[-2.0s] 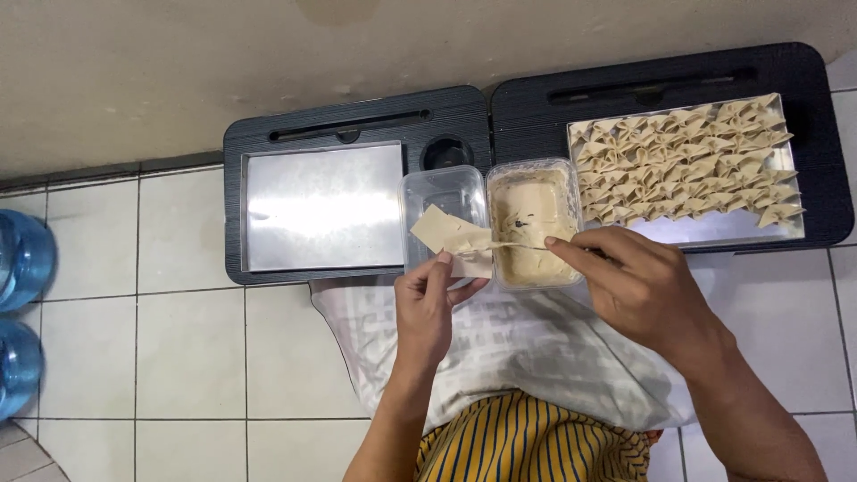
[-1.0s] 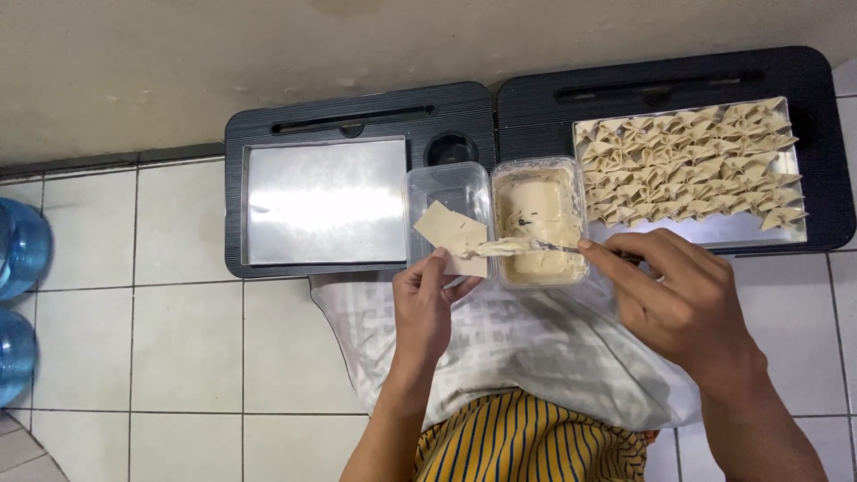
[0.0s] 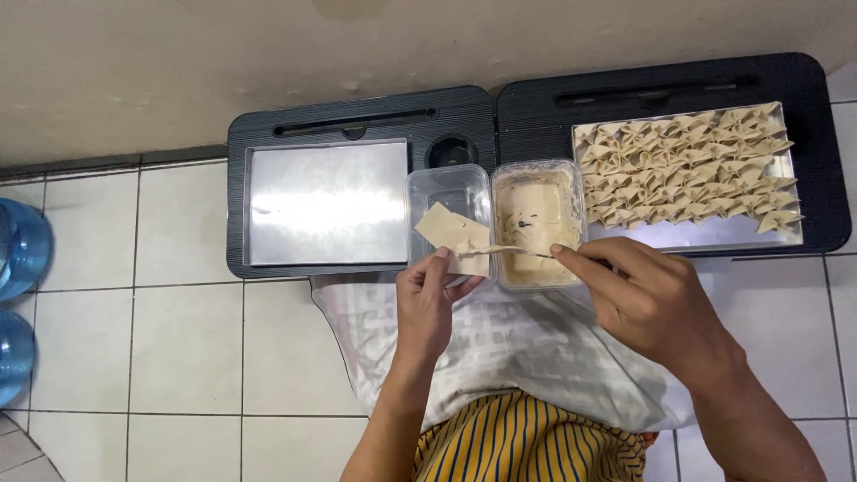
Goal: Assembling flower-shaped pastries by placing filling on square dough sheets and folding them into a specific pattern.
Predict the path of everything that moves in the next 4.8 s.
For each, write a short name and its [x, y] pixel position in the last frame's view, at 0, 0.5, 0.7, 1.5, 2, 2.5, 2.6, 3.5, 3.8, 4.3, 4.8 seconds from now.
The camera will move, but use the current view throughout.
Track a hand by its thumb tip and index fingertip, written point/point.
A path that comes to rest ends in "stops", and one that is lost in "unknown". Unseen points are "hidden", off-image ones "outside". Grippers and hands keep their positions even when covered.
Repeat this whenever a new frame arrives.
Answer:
square dough sheet: [469, 256] [468, 262] [464, 256] [462, 253] [494, 269] [504, 278] [504, 278] [502, 278] [506, 278] [511, 271] [506, 270]
metal fork: [536, 253] [537, 237] [547, 239] [563, 243] [558, 262] [559, 265] stops
left hand: [445, 249]/[447, 287] [445, 254]/[453, 288] [439, 250]/[467, 254] [437, 250]/[461, 270] [474, 258]/[496, 262] [485, 266]/[504, 280] [486, 265]/[505, 275] [485, 264]/[505, 270] [494, 266]/[512, 271] [526, 316]/[518, 252] [514, 281]/[501, 258]
right hand: [612, 259]/[561, 255] [631, 248]/[566, 241] [650, 248]/[585, 245] [614, 256]/[581, 241] [551, 268]/[542, 248] [534, 276]/[524, 276] [530, 278]/[523, 276] [528, 278]/[520, 281] [523, 270]/[522, 270] [529, 254]/[532, 254] [528, 261]/[529, 261]

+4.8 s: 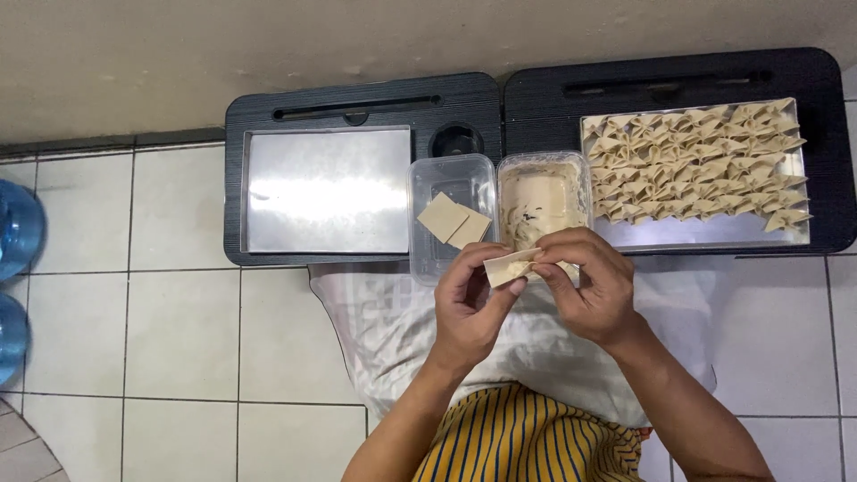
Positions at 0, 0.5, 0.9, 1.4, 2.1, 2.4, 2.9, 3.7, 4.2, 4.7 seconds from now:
square dough sheet: [513, 266] [511, 264] [511, 264] [517, 263] [522, 267] [522, 270] [523, 275] [526, 281] [523, 284] [520, 285]
left hand: [521, 278]/[509, 254] [516, 272]/[508, 258] [521, 268]/[517, 258] [526, 271]/[519, 253] [517, 285]/[516, 254] [506, 282]/[511, 258] [516, 281]/[520, 262] [517, 289]/[513, 278] [517, 282]/[504, 276] [507, 281]/[502, 273]

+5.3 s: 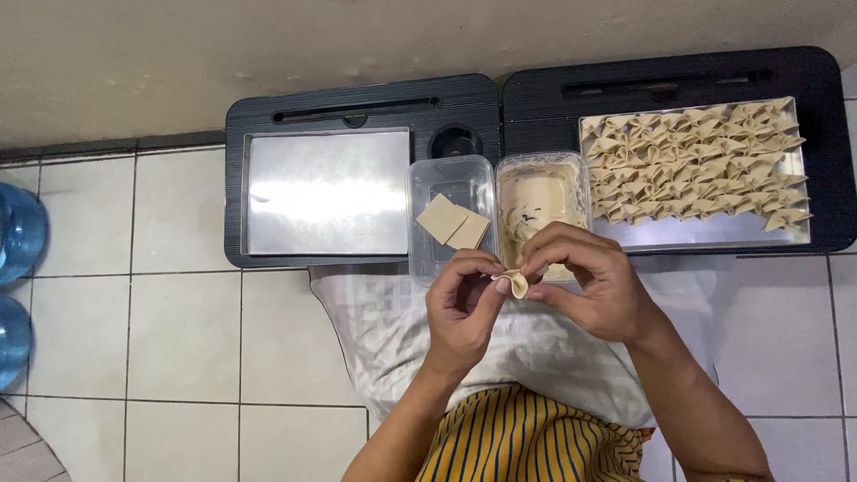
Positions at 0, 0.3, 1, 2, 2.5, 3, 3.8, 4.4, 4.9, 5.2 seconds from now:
square dough sheet: [514, 283] [510, 281] [509, 283] [506, 278] [505, 274] [509, 276] [504, 267] [501, 270] stops
left hand: [502, 276]/[497, 272] [498, 272]/[495, 270] [498, 282]/[489, 292] [509, 288]/[507, 285] [510, 287]/[511, 269] [506, 289]/[512, 275] [482, 273]/[491, 269] [488, 274]/[493, 270] [494, 279]/[491, 272] [498, 283]/[493, 273]
right hand: [521, 287]/[523, 273] [514, 286]/[512, 277] [516, 282]/[511, 278] [515, 278]/[515, 271] [515, 280]/[509, 279] [521, 280]/[518, 262] [527, 274]/[537, 263] [516, 277]/[515, 275] [521, 276]/[520, 283] [519, 290]/[520, 286]

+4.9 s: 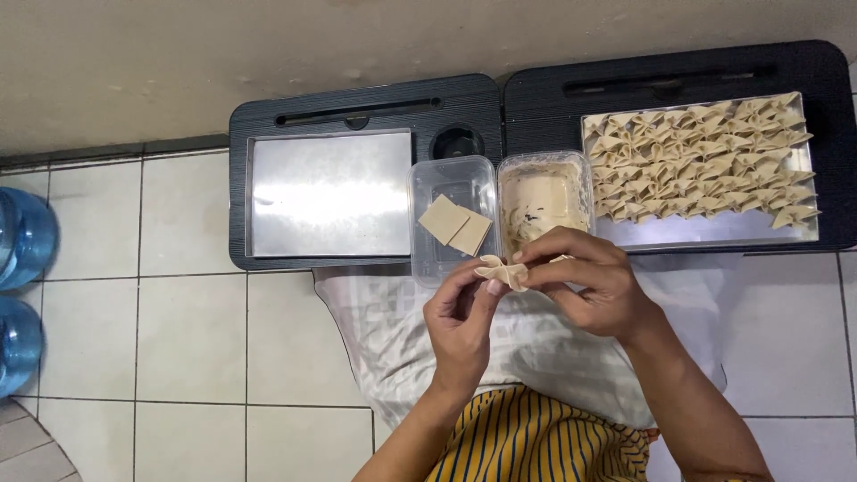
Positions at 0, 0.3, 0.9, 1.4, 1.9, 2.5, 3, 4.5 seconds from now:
square dough sheet: [503, 273] [504, 274] [503, 275] [510, 279] [508, 284] [504, 293] [508, 297] [513, 304]
left hand: [494, 280]/[491, 272] [499, 283]/[494, 273] [501, 284]/[498, 274] [505, 284]/[502, 274] [499, 291]/[497, 279] [499, 298]/[497, 284] [505, 300]/[504, 290] [510, 312]/[505, 298]
right hand: [521, 277]/[520, 283] [519, 290]/[520, 286] [519, 284]/[515, 289] [522, 279]/[523, 281] [513, 291]/[523, 263] [507, 296]/[517, 273] [508, 299]/[514, 285] [516, 301]/[515, 294]

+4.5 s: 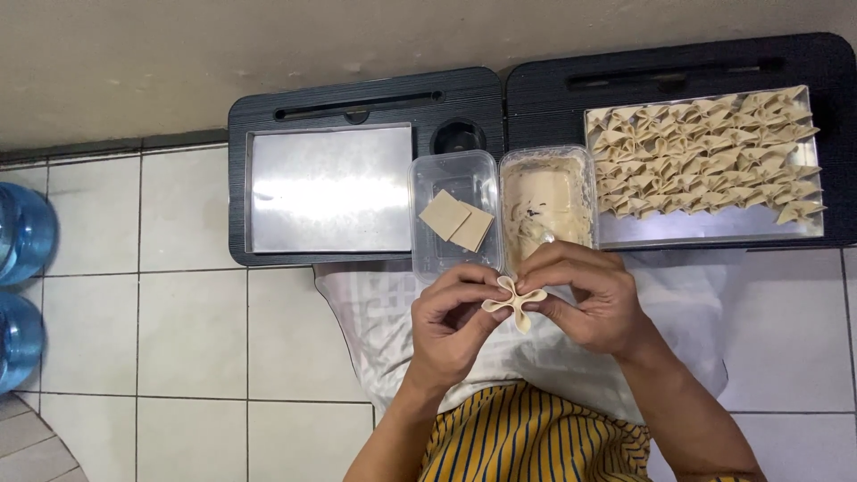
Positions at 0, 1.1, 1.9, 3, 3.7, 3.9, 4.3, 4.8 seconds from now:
right hand: [518, 298]/[518, 291] [518, 298]/[518, 294] [520, 301]/[520, 297] [521, 291]/[527, 280] stops

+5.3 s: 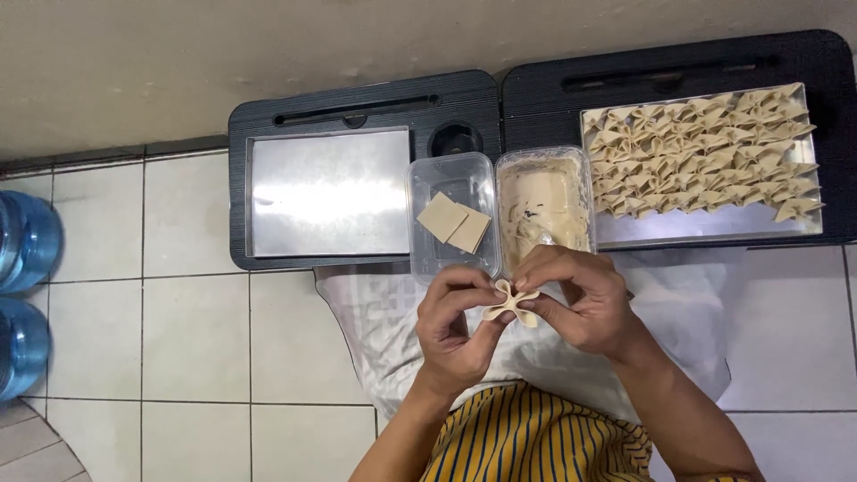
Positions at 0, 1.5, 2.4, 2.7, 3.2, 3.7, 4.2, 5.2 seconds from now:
square dough sheet: [512, 303] [527, 309] [518, 297] [519, 297] [520, 304] [516, 303] [517, 303] [636, 253]
left hand: [512, 305]/[500, 298] [505, 301]/[515, 295] [513, 298]/[505, 291] [517, 301]/[510, 292] [517, 307]/[510, 301] [516, 308]/[505, 293] [513, 305]/[503, 299] [528, 288]/[538, 285]
right hand: [514, 299]/[519, 289] [529, 297]/[537, 281] [525, 299]/[524, 286] [523, 293]/[521, 284] [519, 299]/[521, 290] [518, 300]/[528, 287] [521, 301]/[532, 289] [665, 249]/[658, 243]

